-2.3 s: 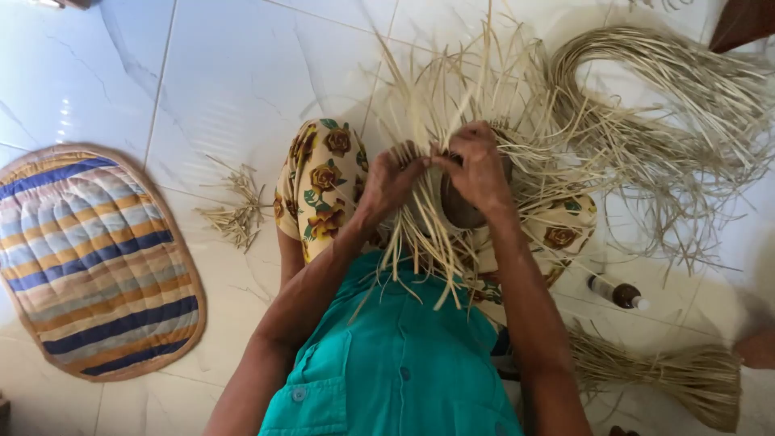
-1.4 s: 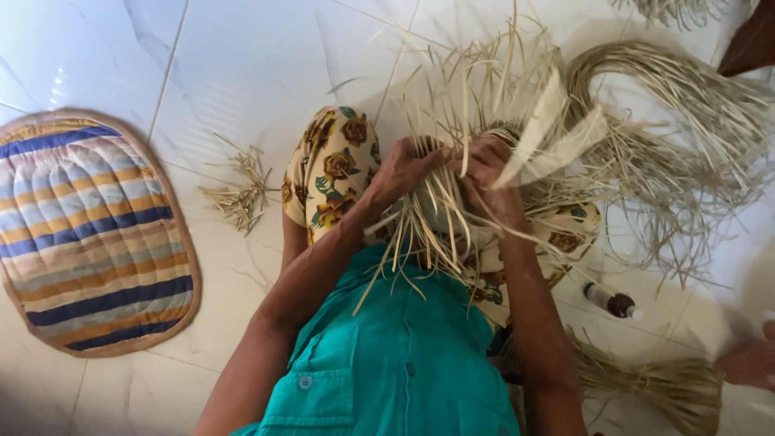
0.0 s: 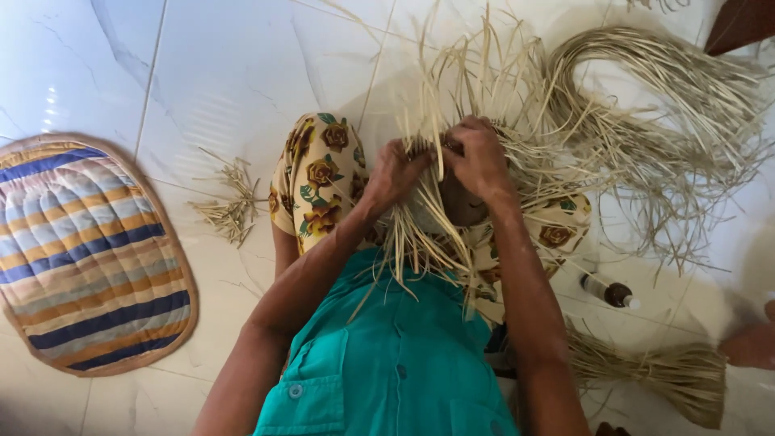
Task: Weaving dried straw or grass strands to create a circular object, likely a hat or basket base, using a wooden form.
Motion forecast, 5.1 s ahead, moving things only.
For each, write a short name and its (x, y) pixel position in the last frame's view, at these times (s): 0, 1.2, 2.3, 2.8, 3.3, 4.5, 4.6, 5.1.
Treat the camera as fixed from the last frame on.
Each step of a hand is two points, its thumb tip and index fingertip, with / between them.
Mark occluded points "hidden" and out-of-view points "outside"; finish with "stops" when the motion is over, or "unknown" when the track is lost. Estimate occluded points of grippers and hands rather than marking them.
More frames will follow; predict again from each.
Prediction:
left hand: (442, 154)/(427, 168) (445, 153)/(425, 169) (393, 94)/(390, 108) (252, 146)/(259, 141) (265, 164)/(272, 163) stops
right hand: (438, 153)/(446, 146) (448, 150)/(448, 145) (440, 246)/(433, 254) (603, 192)/(599, 198) (604, 133)/(607, 121) (618, 143)/(623, 134) (616, 145)/(621, 135) (636, 136)/(631, 122)

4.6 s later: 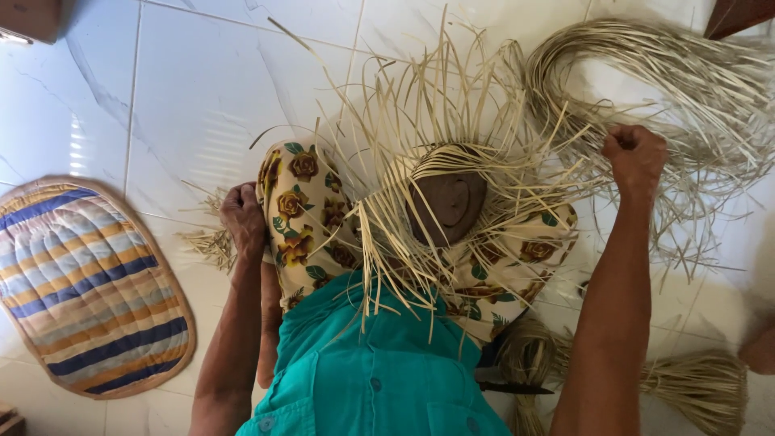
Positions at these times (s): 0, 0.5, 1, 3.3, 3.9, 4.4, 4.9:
single dried straw strand: hidden hidden hidden (395, 193) (387, 195) (336, 227) (327, 236)
left hand: (245, 189)/(257, 186) (246, 189)/(257, 186) (243, 190)/(256, 186) (372, 202)/(383, 196) (380, 212)/(374, 186) (325, 241)/(327, 236) (307, 254)/(308, 243)
right hand: (608, 143)/(612, 132) (629, 131)/(622, 117) (634, 126)/(639, 126) (427, 193)/(407, 192) (400, 194)/(396, 189) (350, 230)/(347, 223) (341, 235)/(339, 219)

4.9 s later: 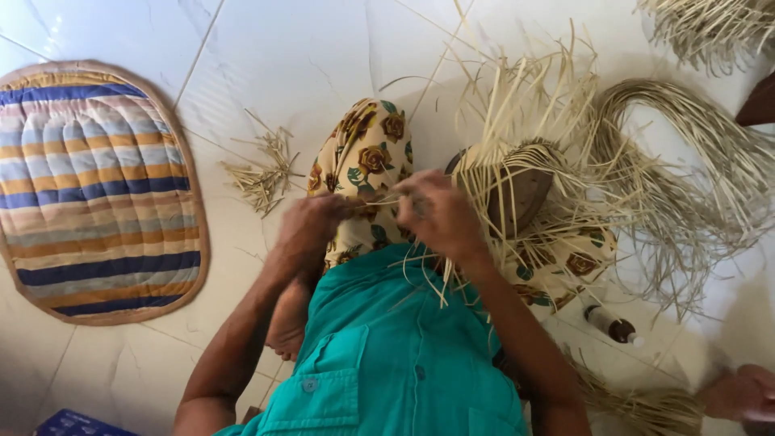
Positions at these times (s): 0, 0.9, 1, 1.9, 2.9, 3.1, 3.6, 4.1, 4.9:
single dried straw strand: (378, 200) (418, 175) (408, 174) hidden hidden hidden hidden hidden hidden
left hand: (345, 213)/(347, 203) (375, 170)/(377, 170) (357, 166)/(361, 166) (467, 176)/(469, 173) (458, 172)/(459, 164) (456, 173)/(458, 165) (458, 169)/(457, 163) (462, 172)/(466, 167) (466, 168)/(460, 176)
right hand: (403, 201)/(402, 186) (468, 178)/(471, 176) (468, 179)/(470, 177) (483, 176)/(489, 179) (492, 196)/(488, 157) (463, 178)/(470, 169) (460, 193)/(458, 184) (466, 182)/(471, 166) (469, 190)/(461, 179)

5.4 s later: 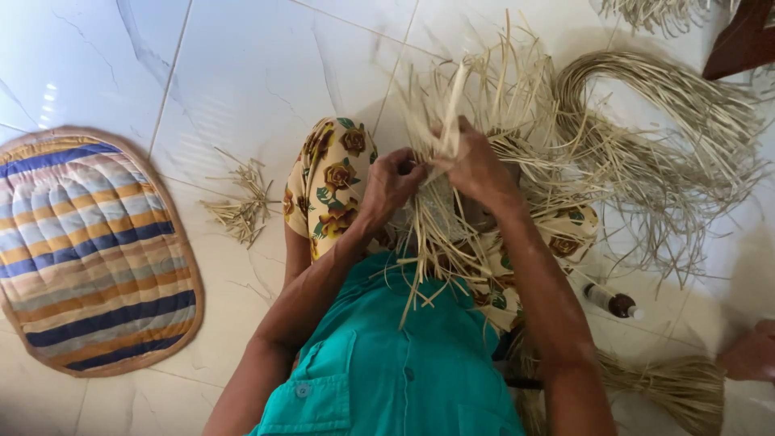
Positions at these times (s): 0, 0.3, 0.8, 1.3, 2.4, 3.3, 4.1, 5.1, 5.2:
left hand: (427, 168)/(421, 173) (429, 166)/(425, 173) (436, 167)/(427, 169) (436, 167)/(430, 167) (432, 166)/(434, 168) (443, 163)/(439, 173) (443, 157)/(436, 174) (459, 162)/(434, 177) (459, 160)/(439, 174)
right hand: (429, 162)/(437, 149) (437, 180)/(435, 159) (439, 166)/(446, 145) (449, 143)/(451, 133) (448, 169)/(441, 152) (442, 168)/(444, 160) (444, 141)/(454, 142) (455, 156)/(461, 148) (456, 157)/(461, 145)

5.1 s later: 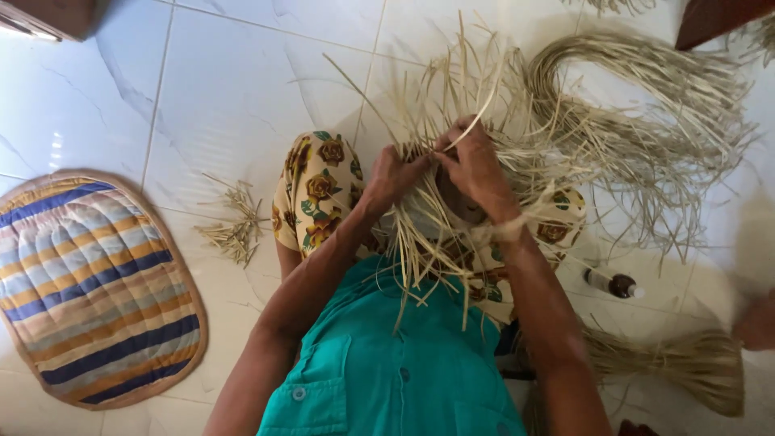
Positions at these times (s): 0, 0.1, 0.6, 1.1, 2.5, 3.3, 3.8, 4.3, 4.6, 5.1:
left hand: (439, 161)/(417, 178) (439, 159)/(422, 175) (441, 155)/(424, 166) (441, 160)/(430, 168) (425, 167)/(419, 180) (486, 237)/(481, 252) (482, 239)/(474, 257) (454, 290)/(472, 289) (416, 193)/(402, 178) (397, 190)/(393, 184)
right hand: (437, 156)/(442, 147) (438, 157)/(441, 144) (440, 160)/(438, 159) (446, 154)/(456, 138) (484, 268)/(479, 255) (505, 238)/(505, 244) (496, 223)/(498, 230) (437, 184)/(420, 186) (410, 226)/(407, 225) (405, 182)/(398, 172)

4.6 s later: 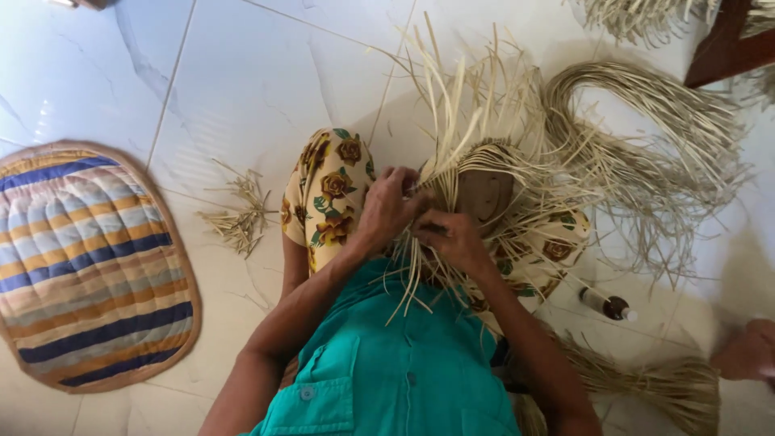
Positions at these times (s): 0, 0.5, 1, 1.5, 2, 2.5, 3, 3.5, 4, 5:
left hand: (427, 197)/(415, 181) (414, 191)/(409, 185) (378, 188)/(382, 194) (395, 199)/(397, 181) (407, 187)/(409, 170) (409, 178)/(409, 179) (405, 174)/(406, 180) (410, 180)/(405, 175) (407, 176)/(406, 171) (416, 177)/(416, 172)
right hand: (420, 228)/(417, 227) (422, 185)/(416, 174) (433, 182)/(431, 183) (419, 186)/(420, 185) (416, 177)/(415, 177) (549, 132)/(538, 141) (440, 205)/(451, 205) (418, 184)/(415, 176) (412, 193)/(412, 190) (424, 162)/(424, 151)

